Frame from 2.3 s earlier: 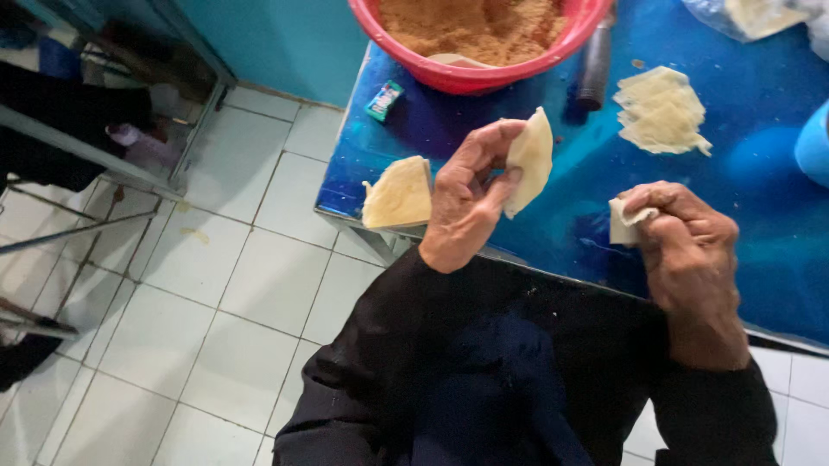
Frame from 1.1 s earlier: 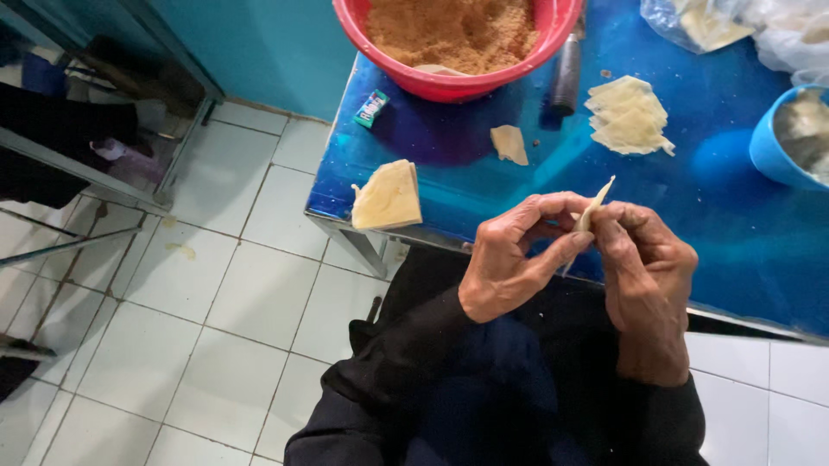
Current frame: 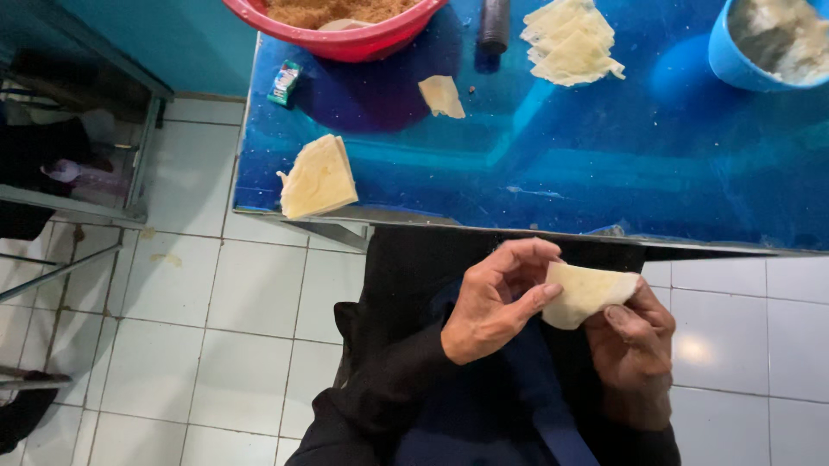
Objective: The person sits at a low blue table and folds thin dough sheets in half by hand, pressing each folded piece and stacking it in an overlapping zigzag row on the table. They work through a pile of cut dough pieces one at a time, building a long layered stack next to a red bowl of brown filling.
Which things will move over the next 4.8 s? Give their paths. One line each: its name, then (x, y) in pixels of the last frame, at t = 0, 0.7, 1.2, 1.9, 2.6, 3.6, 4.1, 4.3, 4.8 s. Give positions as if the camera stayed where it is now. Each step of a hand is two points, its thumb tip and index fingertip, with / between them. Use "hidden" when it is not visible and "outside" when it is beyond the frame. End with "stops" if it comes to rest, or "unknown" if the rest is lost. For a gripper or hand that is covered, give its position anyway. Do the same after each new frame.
thin dough sheet: (587, 291) (581, 290) (603, 283) (648, 96) (567, 52) (567, 78) (574, 79) stops
thin dough sheet: (579, 294) (567, 297) (566, 292) (438, 146) (436, 134) (426, 137) (426, 135) (421, 139) (466, 157)
left hand: (556, 287)/(555, 250) (556, 292)/(557, 277) (545, 284)/(549, 275) (459, 146)/(455, 140) (470, 159)/(464, 152) (474, 158)/(468, 151) (472, 156)/(466, 148) (474, 154)/(469, 142) (499, 169)/(480, 126)
right hand: (618, 312)/(602, 279) (599, 306)/(589, 285) (607, 302)/(598, 277) (680, 108)/(683, 99) (595, 91)/(597, 84) (599, 59)/(602, 52) (609, 51)/(609, 44) (534, 153)/(536, 131) (544, 160)/(523, 152)

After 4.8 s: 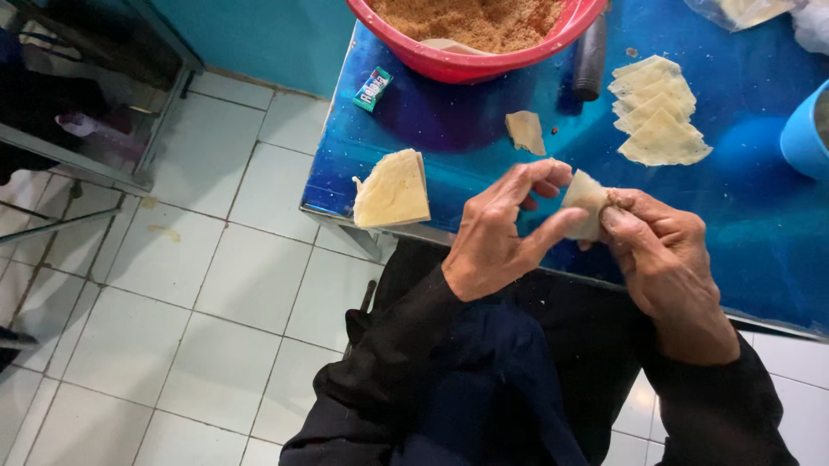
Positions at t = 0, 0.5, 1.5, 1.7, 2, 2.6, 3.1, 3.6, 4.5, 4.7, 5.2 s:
small torn dough scrap: (525, 132) (525, 132) (525, 132) (525, 132) (525, 132) (525, 132) (525, 132) (569, 188) hidden hidden hidden
thin dough sheet: (584, 207) (586, 221) (623, 299) (635, 311) (635, 305) (669, 127) (660, 153) stops
left hand: (571, 213)/(562, 169) (565, 209)/(561, 163) (603, 292)/(606, 295) (602, 297)/(612, 315) (608, 312)/(611, 305) (537, 193)/(526, 126) (513, 176)/(483, 106) (522, 176)/(483, 114) (549, 204)/(537, 154) (554, 206)/(543, 152) (562, 212)/(551, 166)
right hand: (608, 211)/(586, 199) (607, 219)/(599, 207) (650, 302)/(628, 297) (679, 329)/(617, 295) (653, 323)/(619, 302) (675, 139)/(694, 141) (631, 164)/(641, 140) (592, 194)/(594, 189) (539, 330)/(539, 320) (544, 281)/(544, 274) (562, 254)/(564, 250)

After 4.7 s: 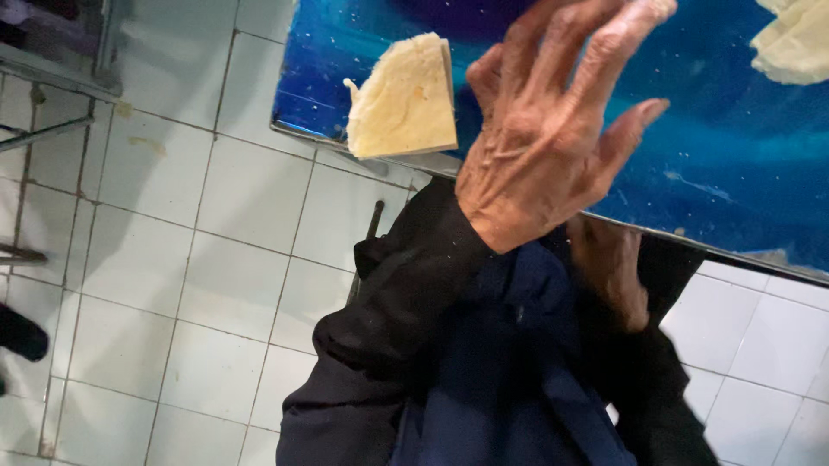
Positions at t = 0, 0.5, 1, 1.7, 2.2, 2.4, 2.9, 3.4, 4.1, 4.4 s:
thick stack of dough wedges: (403, 101) (403, 101) (403, 101) (490, 135) (612, 275) (620, 281) (677, 298) (671, 263) (660, 274) (648, 273)
left hand: (625, 116)/(636, 30) (635, 126)/(642, 54) (498, 155)/(452, 64) (452, 121)/(477, 104) (560, 282)/(584, 222) (591, 306)/(610, 224) (624, 288)/(647, 230) (616, 248)/(649, 227) (610, 268)/(644, 249) (599, 271)/(627, 261)
right hand: (576, 205)/(577, 197) (599, 172)/(602, 167) (557, 270)/(548, 256) (560, 304)/(562, 300) (602, 287)/(624, 284) (619, 298)/(637, 285) (663, 290)/(668, 259) (651, 298)/(698, 272) (633, 290)/(654, 284) (636, 296)/(646, 284)

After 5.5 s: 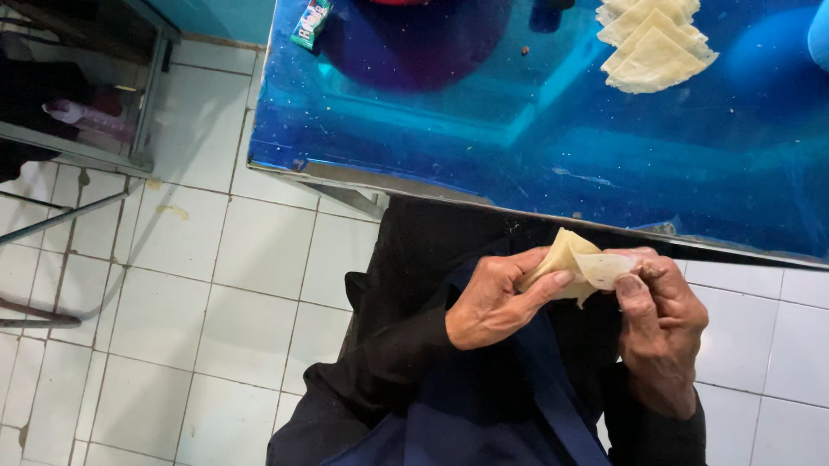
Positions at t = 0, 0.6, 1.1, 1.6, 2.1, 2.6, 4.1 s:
thick stack of dough wedges: (561, 264) (557, 273) (523, 124) (524, 94) (531, 96) (537, 95) (555, 115)
thin dough sheet: (605, 269) (653, 280) (685, 263) (676, 47) (647, 85) (650, 84) (662, 65)
left hand: (568, 276)/(585, 253) (550, 278)/(566, 262) (516, 134)/(532, 103) (516, 125)/(521, 74) (522, 126)/(529, 75) (534, 143)/(538, 71) (536, 147)/(554, 69)
right hand: (621, 275)/(608, 271) (690, 278)/(672, 267) (705, 276)/(700, 242) (698, 53)/(703, 43) (670, 102)/(664, 87) (638, 122)/(651, 92) (688, 59)/(705, 50)

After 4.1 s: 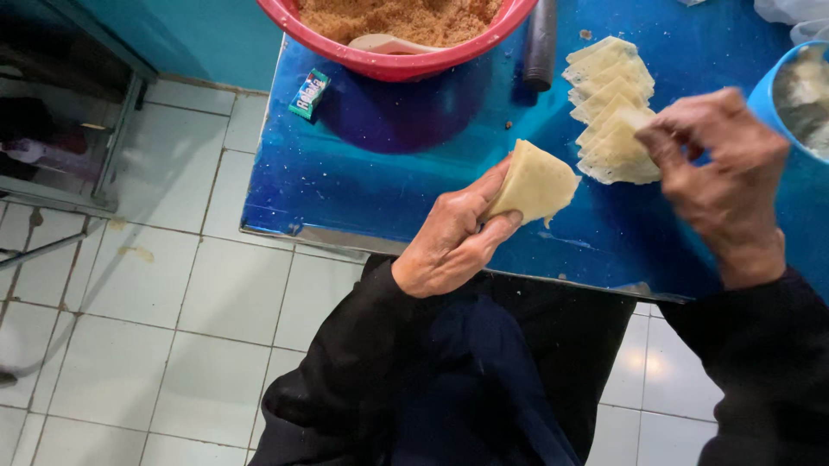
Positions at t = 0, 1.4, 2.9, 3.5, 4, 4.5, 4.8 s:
thick stack of dough wedges: (535, 184) (530, 174) (542, 204) (538, 197) (537, 191) (532, 180) (536, 183)
thin dough sheet: (624, 140) (620, 162) (620, 162) hidden hidden hidden hidden
thin dough sheet: hidden (528, 189) (647, 200) (620, 171) (623, 191) (631, 194) (631, 194)
left hand: (519, 212)/(533, 144) (528, 208)/(536, 143) (535, 206)/(548, 167) (531, 210)/(531, 158) (529, 204)/(528, 148) (529, 217)/(535, 138) (531, 208)/(536, 142)
right hand: (645, 136)/(660, 129) (546, 200)/(547, 187) (687, 187)/(658, 180) (631, 192)/(636, 187) (613, 215)/(634, 198) (536, 203)/(541, 196) (562, 205)/(562, 196)

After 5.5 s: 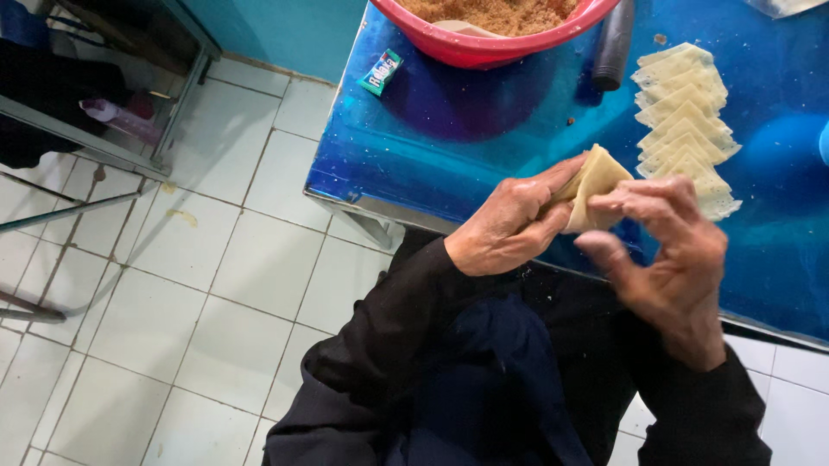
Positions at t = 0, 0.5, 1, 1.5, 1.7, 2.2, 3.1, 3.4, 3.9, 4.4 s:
thick stack of dough wedges: (593, 188) (594, 190) (580, 194) (593, 204) (593, 207) (592, 210) (594, 214) (595, 213) (595, 215) (595, 208)
thin dough sheet: (601, 188) (608, 194) (617, 198) (703, 212) (705, 238) (709, 196) (684, 211) (676, 222) stops
left hand: (563, 205)/(599, 147) (585, 205)/(606, 152) (602, 212)/(599, 166) (595, 209)/(595, 172) (596, 210)/(598, 172) (595, 215)/(600, 172) (593, 220)/(597, 175) (594, 218)/(600, 172) (594, 222)/(601, 175) (591, 219)/(598, 161)
right hand: (587, 229)/(603, 204) (624, 209)/(618, 205) (618, 219)/(632, 196) (785, 222)/(714, 192) (724, 253)/(702, 224) (729, 202)/(744, 205) (672, 241)/(696, 216) (716, 208)/(723, 191) (701, 202)/(711, 183) (702, 201)/(712, 184)

